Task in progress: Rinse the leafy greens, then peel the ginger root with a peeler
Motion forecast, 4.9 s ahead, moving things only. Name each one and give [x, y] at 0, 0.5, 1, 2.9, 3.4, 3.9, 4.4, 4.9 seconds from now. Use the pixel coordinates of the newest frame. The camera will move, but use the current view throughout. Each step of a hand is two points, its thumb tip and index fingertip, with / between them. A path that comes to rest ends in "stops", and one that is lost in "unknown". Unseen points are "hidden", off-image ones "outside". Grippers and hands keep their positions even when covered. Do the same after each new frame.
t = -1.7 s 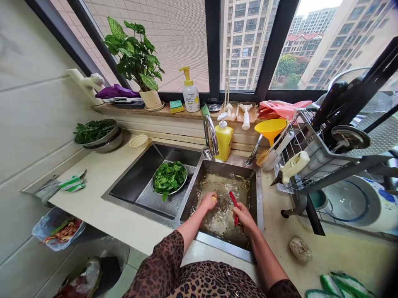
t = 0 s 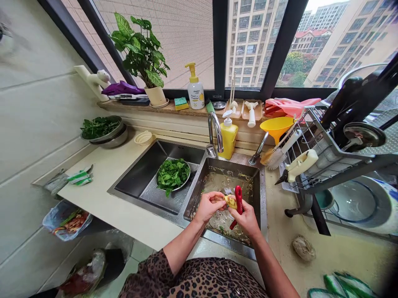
red-handled peeler: [239, 204] [239, 203] [244, 205] [225, 197] [235, 198] [230, 195] [237, 193] [229, 197]
right hand: [229, 208]/[227, 199] [227, 206]/[226, 201] [227, 208]/[228, 204] [224, 212]/[228, 207] [237, 207]/[236, 203] [231, 194]/[232, 189] [233, 197]/[231, 195] [224, 201]/[221, 199]

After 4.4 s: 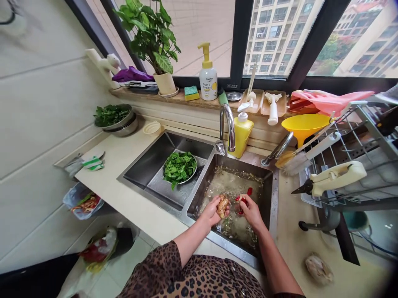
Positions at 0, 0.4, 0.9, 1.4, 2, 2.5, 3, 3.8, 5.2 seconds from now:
red-handled peeler: [245, 197] [236, 200] [236, 198] [258, 197] [253, 198] [257, 199] [257, 197] [247, 201] [264, 197]
knobby ginger root: [223, 206] [221, 206] [221, 213] [224, 208] [222, 207] [228, 218] [231, 217] [227, 218] [229, 210]
left hand: [222, 198]/[223, 198] [221, 196]/[222, 196] [227, 202]/[225, 205] [225, 201]/[226, 203] [225, 201]/[228, 205] [230, 207]/[232, 221] [233, 230]/[237, 211] [225, 200]/[236, 213] [232, 219]/[232, 212]
right hand: [241, 200]/[238, 197] [230, 204]/[227, 201] [223, 205]/[224, 205] [241, 198]/[243, 199] [239, 200]/[239, 199] [240, 201]/[240, 203] [242, 200]/[241, 202] [232, 208]/[230, 206] [244, 198]/[245, 200]

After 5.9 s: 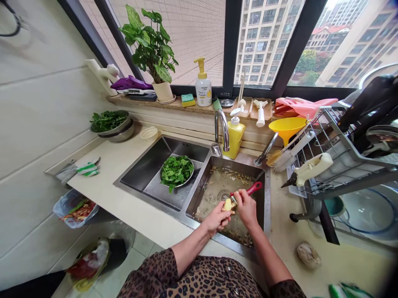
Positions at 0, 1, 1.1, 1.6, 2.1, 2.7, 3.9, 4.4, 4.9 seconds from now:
red-handled peeler: [249, 191] [250, 195] [262, 193] [263, 190] [251, 189] [252, 191] [263, 195] [250, 194] [238, 190]
knobby ginger root: [228, 205] [226, 208] [225, 208] [224, 209] [228, 209] [228, 212] [224, 210] [226, 205] [227, 215]
left hand: [233, 212]/[231, 206] [224, 203]/[225, 211] [222, 202]/[224, 210] [223, 203]/[226, 207] [228, 218]/[232, 205] [229, 225]/[229, 214] [224, 201]/[228, 215] [223, 199]/[228, 205] [227, 202]/[225, 217]
right hand: [238, 193]/[238, 195] [235, 198]/[235, 196] [241, 195]/[240, 193] [242, 192]/[241, 191] [238, 193]/[238, 196] [236, 195]/[237, 197] [248, 193]/[246, 195] [237, 195]/[235, 196] [230, 206]/[227, 207]

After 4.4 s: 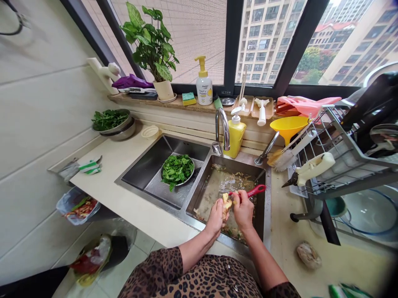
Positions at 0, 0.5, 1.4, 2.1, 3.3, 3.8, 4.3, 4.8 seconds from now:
red-handled peeler: [251, 193] [238, 189] [259, 193] [255, 189] [243, 193] [247, 191] [249, 193] [244, 197]
knobby ginger root: [226, 204] [227, 214] [223, 207] [227, 210] [226, 216] [227, 214] [228, 215] [226, 211]
left hand: [224, 198]/[229, 204] [227, 201]/[226, 216] [221, 197]/[227, 209] [226, 202]/[226, 217] [231, 222]/[233, 212] [235, 223]/[231, 212] [226, 199]/[232, 210] [227, 199]/[227, 206]
right hand: [237, 194]/[236, 195] [230, 205]/[227, 206] [243, 194]/[241, 194] [244, 191]/[241, 191] [229, 199]/[228, 200] [234, 197]/[235, 199] [235, 198]/[235, 201] [230, 203]/[227, 203]

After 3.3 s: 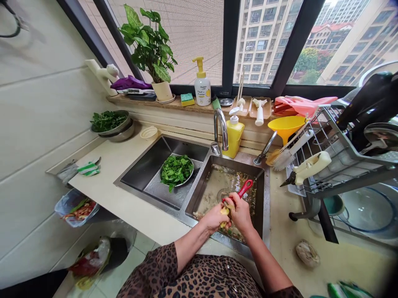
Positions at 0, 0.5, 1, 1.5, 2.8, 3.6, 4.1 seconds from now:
red-handled peeler: [241, 192] [245, 190] [247, 193] [242, 196] [251, 190] [246, 193] [249, 194]
left hand: [230, 222]/[231, 211] [234, 223]/[229, 211] [225, 198]/[231, 209] [225, 199]/[226, 206] [226, 203]/[227, 211] [229, 217]/[226, 205] [230, 208]/[229, 209]
right hand: [228, 198]/[227, 199] [233, 196]/[234, 198] [234, 198]/[233, 200] [229, 202]/[226, 202] [238, 196]/[239, 199] [231, 199]/[230, 200] [238, 194]/[235, 195]

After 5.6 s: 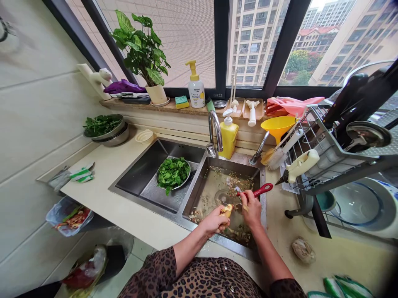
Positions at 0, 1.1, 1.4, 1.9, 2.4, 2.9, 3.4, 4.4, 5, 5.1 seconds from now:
red-handled peeler: [257, 192] [252, 190] [246, 192] [246, 189] [252, 191] [242, 191] [250, 189] [236, 193] stops
knobby ginger root: [227, 211] [226, 214] [225, 213] [224, 212] [225, 210] [223, 211] [225, 206] [221, 198] [225, 197] [226, 197]
left hand: [232, 220]/[229, 213] [229, 213]/[229, 215] [224, 202]/[230, 212] [225, 204]/[228, 210] [222, 204]/[226, 210] [224, 203]/[225, 212] [229, 210]/[228, 206] [224, 203]/[223, 198] [225, 197]/[227, 196] [226, 198]/[229, 196]
right hand: [238, 194]/[238, 196] [238, 194]/[237, 195] [236, 196]/[234, 195] [233, 194]/[231, 194] [234, 195]/[233, 193] [230, 197]/[228, 194] [236, 193]/[234, 193] [230, 206]/[226, 205] [228, 200]/[226, 194] [229, 200]/[227, 195]

